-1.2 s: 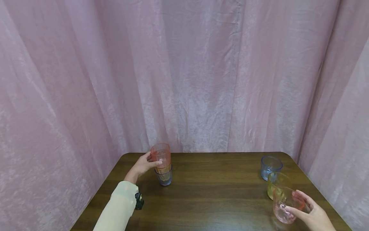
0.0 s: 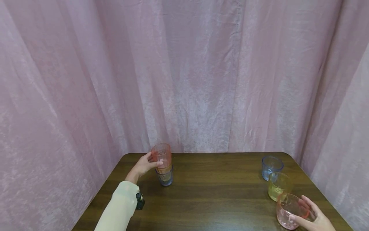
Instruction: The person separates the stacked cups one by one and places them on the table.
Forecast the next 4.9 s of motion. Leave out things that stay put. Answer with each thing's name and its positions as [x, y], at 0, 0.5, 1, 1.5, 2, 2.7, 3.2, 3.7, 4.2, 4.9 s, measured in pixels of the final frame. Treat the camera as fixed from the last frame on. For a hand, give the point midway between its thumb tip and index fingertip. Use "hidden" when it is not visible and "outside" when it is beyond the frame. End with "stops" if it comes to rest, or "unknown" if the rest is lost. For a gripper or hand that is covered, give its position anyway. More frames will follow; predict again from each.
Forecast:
right hand: [295, 202] [297, 190] [284, 176] [257, 166] [229, 162] [204, 154] [191, 149] [181, 146] [172, 147] [164, 148]

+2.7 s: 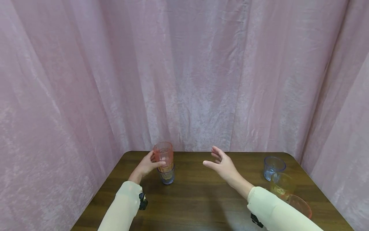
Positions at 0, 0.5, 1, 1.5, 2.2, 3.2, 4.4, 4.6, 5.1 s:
pink translucent cup: [164, 152] [164, 152] [164, 152] [164, 152] [164, 152] [163, 152] [163, 151] [163, 149] [170, 141]
right hand: [206, 154] [193, 148] [184, 145] [174, 146] [166, 147] [162, 148] [163, 147] [163, 144] [170, 135]

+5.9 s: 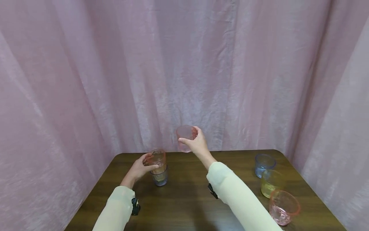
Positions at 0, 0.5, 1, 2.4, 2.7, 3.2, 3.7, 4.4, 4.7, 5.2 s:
pink translucent cup: [186, 139] [204, 142] [216, 148] [233, 163] [235, 165] stops
right hand: [185, 132] [202, 136] [215, 143] [232, 158] [233, 160] [234, 162] [235, 161] [236, 154] [234, 151] [228, 144]

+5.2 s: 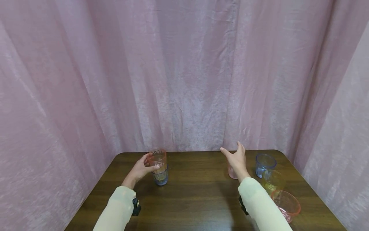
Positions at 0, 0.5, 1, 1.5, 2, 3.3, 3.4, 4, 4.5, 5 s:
pink translucent cup: [157, 160] [157, 160] [157, 160] [157, 160] [157, 160] [158, 160] [158, 159] [158, 158] [159, 155] [160, 153]
right hand: [228, 144] [213, 140] [199, 141] [182, 146] [168, 152] [157, 155] [157, 155] [157, 152] [158, 149] [160, 146]

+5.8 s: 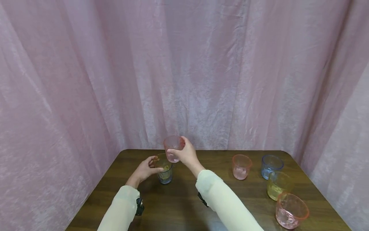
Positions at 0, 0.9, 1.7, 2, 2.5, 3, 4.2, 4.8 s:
pink translucent cup: [174, 149] [191, 149] [211, 155] [218, 158] [230, 166] [241, 172] [249, 184] [248, 185]
right hand: [173, 142] [191, 143] [209, 148] [217, 151] [229, 159] [239, 165] [248, 176] [247, 177]

